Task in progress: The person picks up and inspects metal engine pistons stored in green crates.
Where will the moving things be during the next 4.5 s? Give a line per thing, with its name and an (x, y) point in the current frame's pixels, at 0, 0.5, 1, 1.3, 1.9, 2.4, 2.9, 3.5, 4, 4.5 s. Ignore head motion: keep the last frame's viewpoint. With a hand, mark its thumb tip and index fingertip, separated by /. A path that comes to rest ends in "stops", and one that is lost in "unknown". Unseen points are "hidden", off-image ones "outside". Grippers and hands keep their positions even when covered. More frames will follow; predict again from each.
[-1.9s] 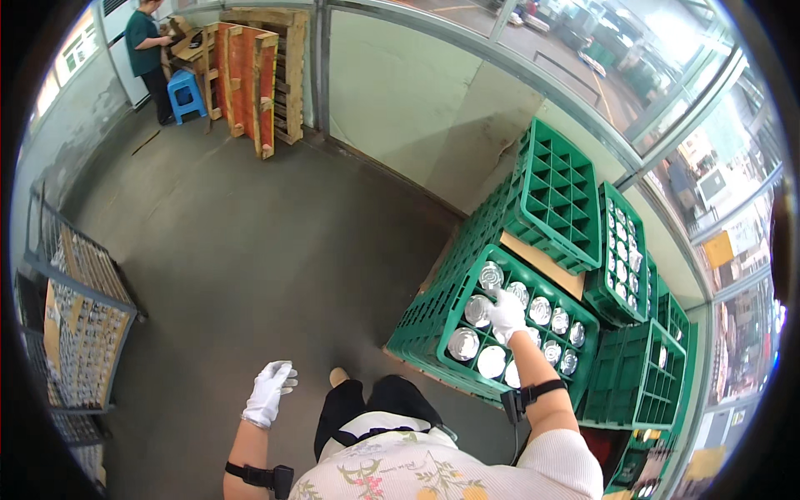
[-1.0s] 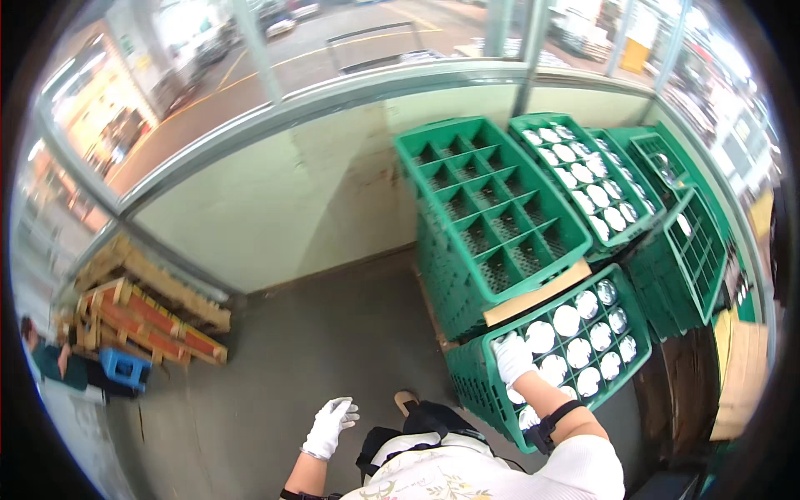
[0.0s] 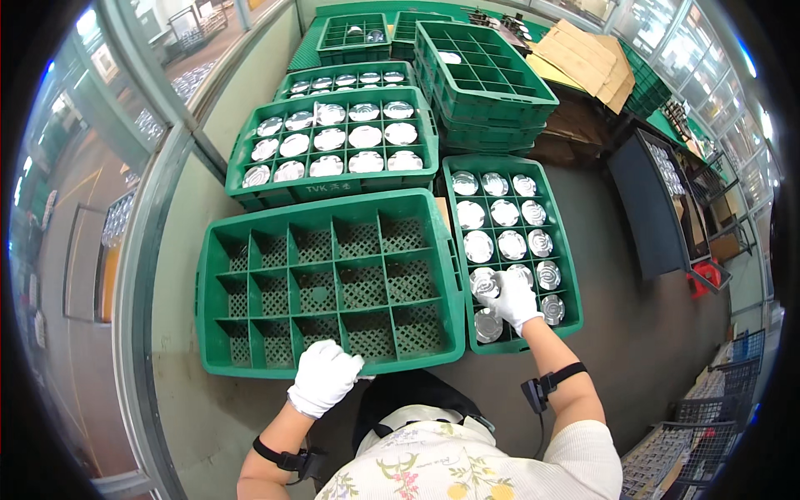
silver metal piston: (485, 284) (486, 280) (446, 266) (340, 301) (289, 326) (307, 333) (320, 340) (326, 332) (325, 319) (309, 305)
left hand: (364, 374)/(358, 364) (362, 369)/(359, 362) (361, 338)/(359, 327) (322, 322)/(330, 301) (298, 324)/(300, 328) (320, 355)/(309, 335) (312, 349)/(314, 345) (326, 349)/(319, 336) (315, 330)/(315, 303) (296, 292)/(318, 275)
right hand: (484, 297)/(496, 280) (482, 298)/(493, 265) (420, 316)/(471, 223) (338, 352)/(377, 237) (315, 361)/(315, 263) (322, 392)/(334, 257) (327, 403)/(341, 258) (325, 387)/(336, 272) (325, 375)/(342, 260) (327, 375)/(330, 260)

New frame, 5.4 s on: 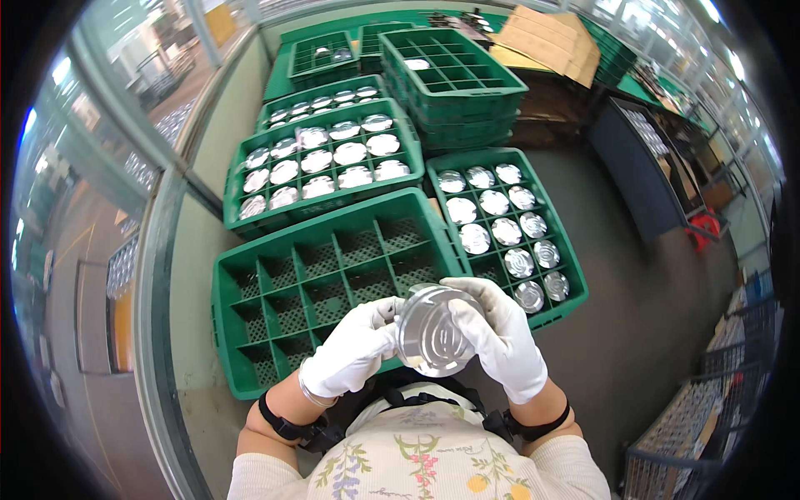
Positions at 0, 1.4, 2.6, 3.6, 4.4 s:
silver metal piston: (438, 330) (514, 310) (478, 271) (485, 274) hidden
silver metal piston: (498, 311) (498, 311) (498, 311) (501, 313) (600, 246)
left hand: (408, 322)/(422, 312) (498, 304)/(504, 298) (446, 304)/(446, 291) (452, 300)/(451, 291) (548, 241)/(556, 224)
right hand: (449, 314)/(445, 286) (547, 290)/(510, 291) (476, 288)/(477, 259) (510, 314)/(492, 304) (594, 306)/(598, 177)

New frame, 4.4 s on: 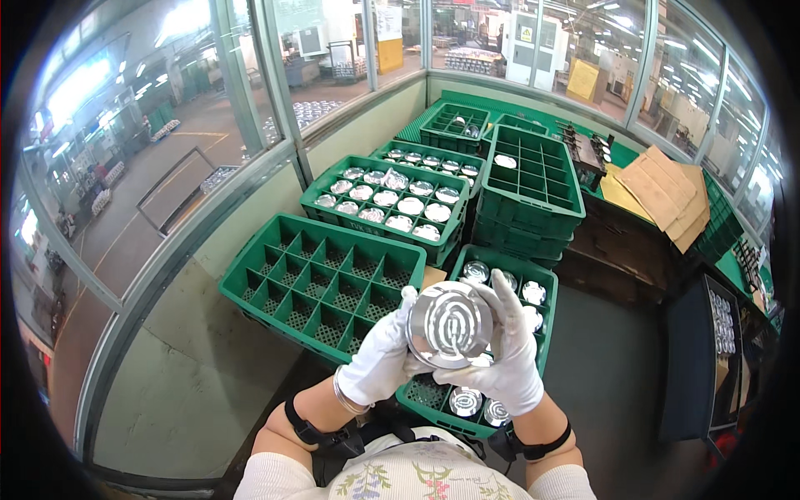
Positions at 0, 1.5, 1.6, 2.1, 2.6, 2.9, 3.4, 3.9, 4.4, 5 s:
silver metal piston: (450, 325) (437, 351) (437, 352) (434, 360) (437, 367) (436, 367) (439, 377) (447, 377) (451, 381) (453, 381)
left hand: (405, 289)/(451, 300) (397, 315)/(447, 326) (396, 314)/(446, 324) (396, 322)/(435, 337) (390, 320)/(425, 336) (403, 391)/(419, 330) (420, 419)/(426, 335) (434, 408)/(437, 338) (435, 410)/(438, 341) (434, 404)/(439, 344)
right hand: (433, 390)/(496, 269) (496, 355)/(484, 344) (500, 334)/(481, 327) (473, 342)/(444, 352) (449, 374)/(449, 340) (443, 402)/(449, 343) (454, 406)/(457, 348) (461, 406)/(464, 347) (468, 416)/(469, 352) (468, 415)/(471, 351)

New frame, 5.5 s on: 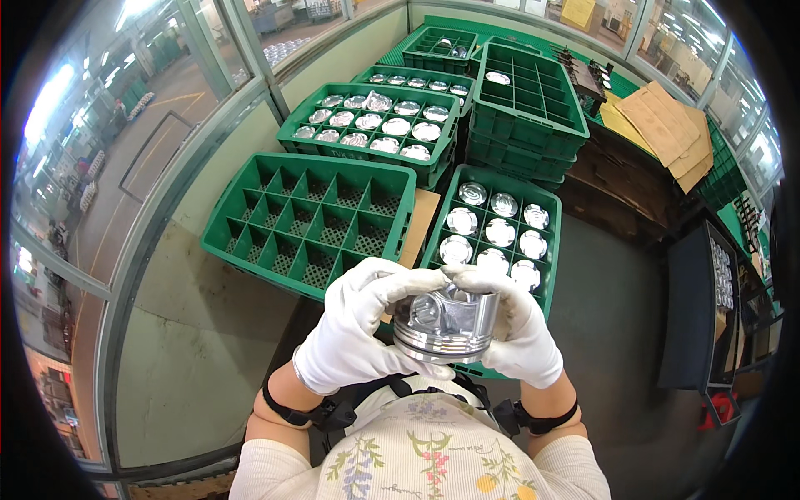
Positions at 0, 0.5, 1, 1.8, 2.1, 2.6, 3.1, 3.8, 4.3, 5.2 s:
silver metal piston: (445, 320) (442, 321) (457, 323) (463, 319) (465, 317) (467, 311) (458, 308) (472, 302) stops
left hand: (446, 374)/(439, 280) (449, 377)/(448, 283) (426, 331)/(429, 266) (432, 325)/(436, 282) (429, 309)/(441, 280) (441, 323)/(442, 279) (462, 355)/(456, 272) (448, 316)/(454, 259) (460, 339)/(447, 270) (451, 327)/(454, 264)
right hand: (462, 350)/(461, 276) (444, 354)/(457, 282) (458, 347)/(481, 287) (459, 350)/(492, 290) (454, 354)/(492, 303) (464, 333)/(492, 271) (455, 332)/(467, 265) (469, 322)/(493, 261) (466, 316)/(500, 236) (471, 285)/(463, 260)

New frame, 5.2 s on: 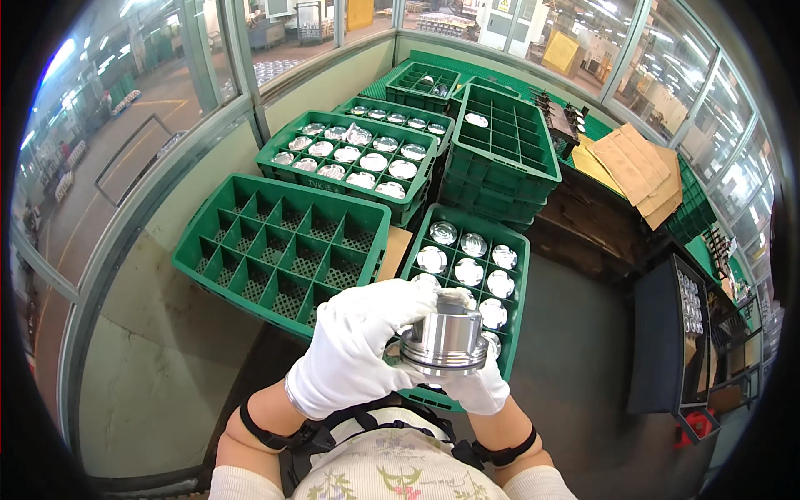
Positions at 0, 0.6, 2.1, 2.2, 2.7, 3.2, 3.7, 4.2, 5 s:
silver metal piston: (445, 339) (451, 343) (426, 325) (418, 321) (393, 356) stops
silver metal piston: hidden hidden hidden hidden hidden hidden (437, 375) (442, 359) (391, 320)
left hand: (426, 364)/(432, 306) (451, 419)/(439, 296) (420, 311)/(434, 313) (402, 308)/(395, 300) (346, 297)/(330, 283) (347, 299)/(339, 292) (349, 301)/(344, 298) (357, 298)/(354, 299) (377, 321)/(381, 327)
right hand: (444, 324)/(435, 300) (426, 343)/(469, 301) (399, 346)/(442, 306) (400, 344)/(429, 293) (402, 363)/(383, 325) (404, 362)/(381, 332) (438, 375)/(428, 364) (449, 376)/(437, 341) (378, 357)/(397, 286)

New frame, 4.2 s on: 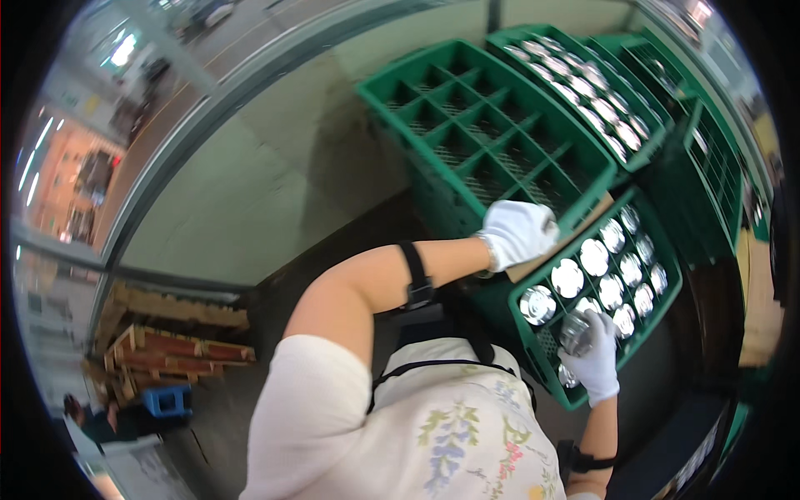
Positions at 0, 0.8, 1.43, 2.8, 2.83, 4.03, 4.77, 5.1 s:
silver metal piston: (576, 332) (595, 271) (566, 215) (584, 197) (585, 202) (623, 304) (647, 299) (643, 306)
left hand: (554, 226)/(546, 224) (593, 266)/(578, 272) (571, 204)/(555, 212) (554, 154)/(583, 169) (557, 159)/(587, 174) (632, 251)/(640, 274) (649, 243)/(648, 265) (606, 307)/(667, 269)
right hand: (568, 352)/(586, 313) (562, 299)/(614, 244) (361, 360)/(355, 329) (530, 340)/(523, 333) (548, 337)/(541, 331) (672, 301)/(627, 279) (619, 323)/(665, 288) (604, 332)/(670, 302)

